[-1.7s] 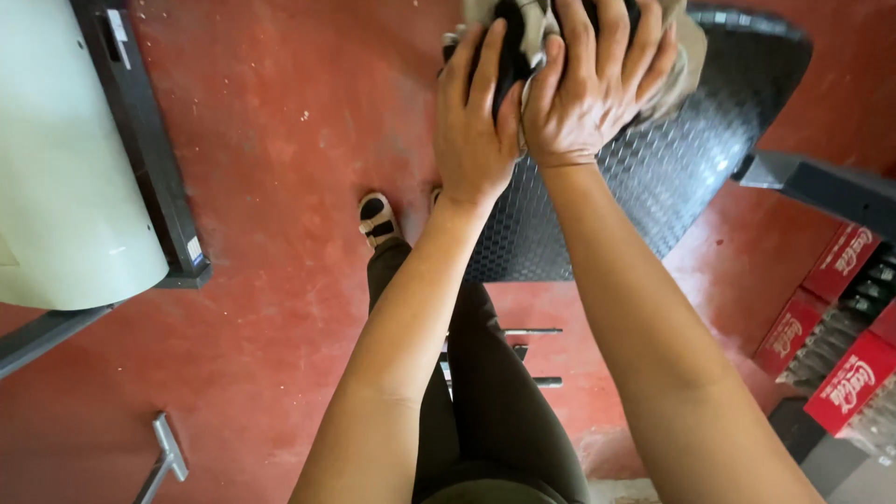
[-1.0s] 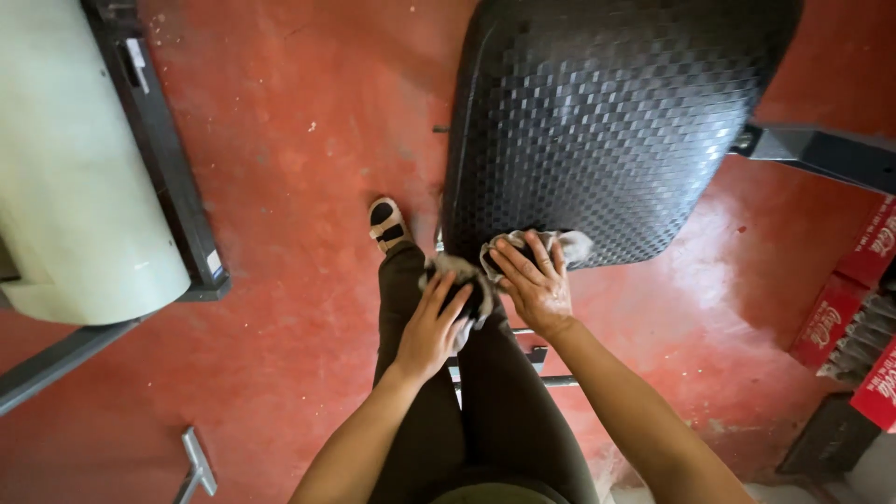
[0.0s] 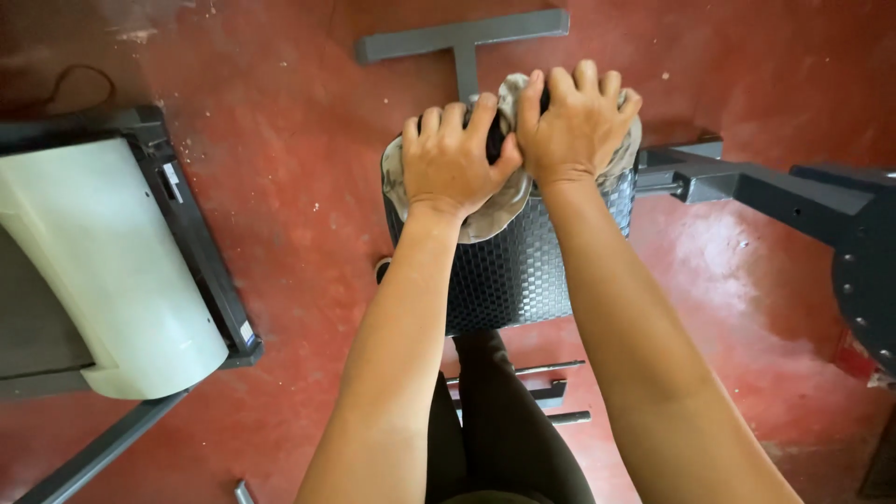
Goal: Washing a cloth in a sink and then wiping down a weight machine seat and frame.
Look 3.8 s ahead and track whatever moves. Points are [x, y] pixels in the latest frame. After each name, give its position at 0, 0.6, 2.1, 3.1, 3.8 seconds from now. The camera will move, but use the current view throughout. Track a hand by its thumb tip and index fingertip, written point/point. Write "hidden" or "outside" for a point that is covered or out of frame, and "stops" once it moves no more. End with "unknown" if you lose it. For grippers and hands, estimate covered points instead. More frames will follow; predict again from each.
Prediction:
light beige cloth pad: [456, 179] [451, 160] [456, 131] [445, 129] [467, 124]
dirty gray-brown cloth pad: [574, 133] [570, 128] [563, 111] [579, 121] [610, 142]
left hand: [507, 133]/[489, 97] [490, 96]/[478, 106] [456, 87]/[456, 82] [510, 92]/[492, 70] [509, 97]/[500, 75]
right hand: [537, 73]/[550, 87] [542, 51]/[553, 88] [556, 44]/[555, 60] [550, 52]/[562, 59] [635, 51]/[608, 87]

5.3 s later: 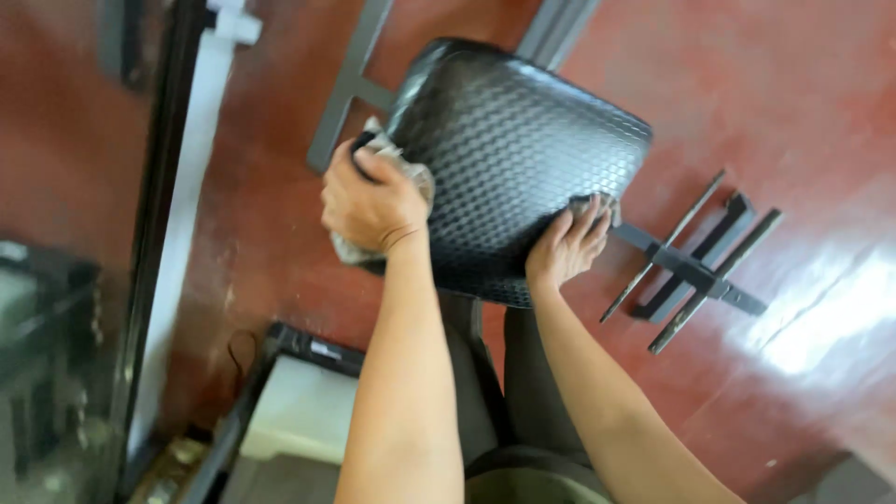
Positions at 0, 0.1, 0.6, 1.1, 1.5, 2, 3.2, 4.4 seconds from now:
light beige cloth pad: [381, 189] [390, 189] [394, 190] [397, 187] [407, 181] [468, 187] [622, 150] [605, 147]
dirty gray-brown cloth pad: [591, 216] [606, 206] [555, 284] [562, 182] [704, 150] [640, 264] [634, 128] [623, 178]
left hand: [361, 153]/[352, 142] [368, 153]/[358, 143] [366, 155]/[359, 144] [369, 154]/[361, 144] [377, 150]/[368, 141] [456, 168]/[436, 146] [644, 171]/[653, 137] [635, 163]/[651, 133]
right hand: [565, 215]/[594, 200] [597, 179]/[631, 179] [576, 264]/[577, 260] [540, 172]/[565, 148] [693, 164]/[706, 138] [649, 259]/[623, 269] [638, 145]/[635, 127] [636, 185]/[616, 172]

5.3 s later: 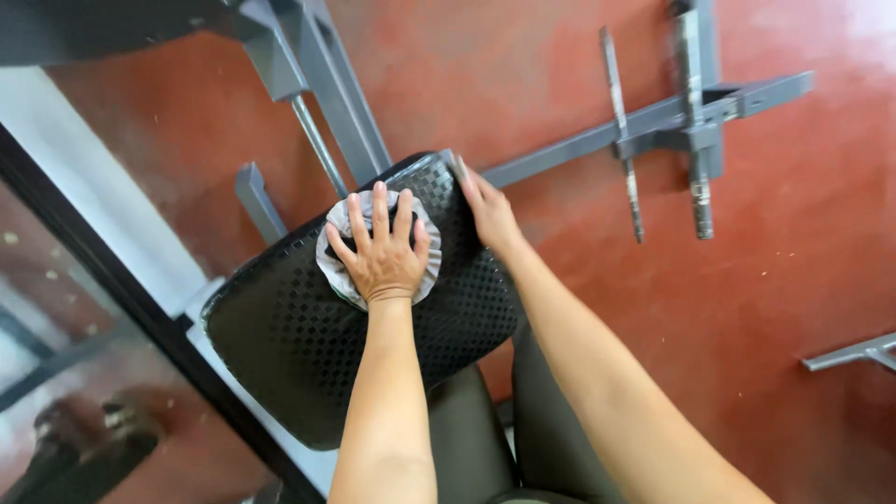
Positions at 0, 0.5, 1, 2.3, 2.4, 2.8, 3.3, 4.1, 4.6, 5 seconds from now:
light beige cloth pad: [378, 248] [387, 375] [369, 403] [876, 344] [885, 338] outside outside [623, 197] [568, 112] outside
dirty gray-brown cloth pad: [455, 171] [516, 430] outside outside outside outside outside outside outside outside
left hand: [420, 220]/[409, 189] [416, 387]/[436, 360] [434, 447]/[440, 386] [782, 371]/[779, 313] [801, 353]/[800, 293] [844, 289]/[835, 238] [849, 292]/[837, 245] [581, 225]/[596, 168] [487, 109]/[525, 49] unknown
right hand: [458, 180]/[456, 166] [519, 404]/[495, 379] outside outside outside outside outside outside outside outside

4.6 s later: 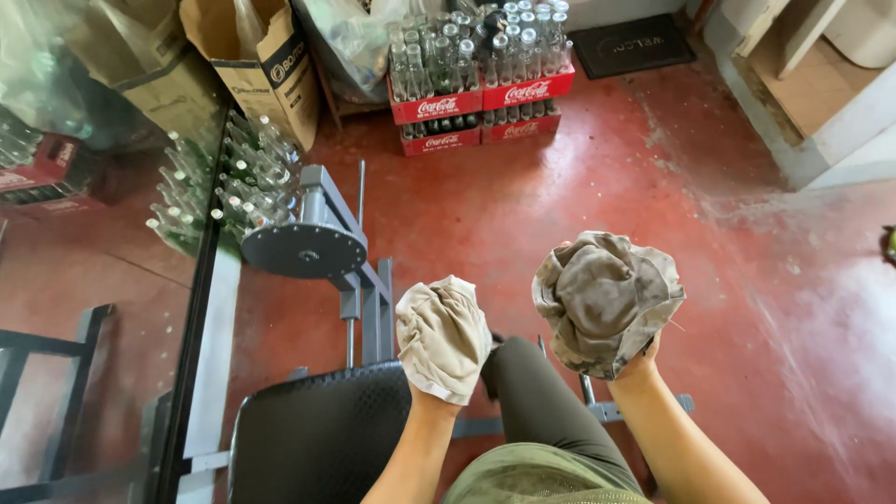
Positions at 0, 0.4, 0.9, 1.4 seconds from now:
light beige cloth pad: [442, 339] [482, 206] [532, 79] outside
dirty gray-brown cloth pad: [606, 302] [587, 186] [612, 123] [650, 11]
left hand: [405, 325]/[431, 314] [426, 181]/[456, 179] [493, 57]/[526, 65] outside
right hand: [642, 319]/[600, 309] [608, 193]/[572, 188] [653, 116]/[622, 111] outside

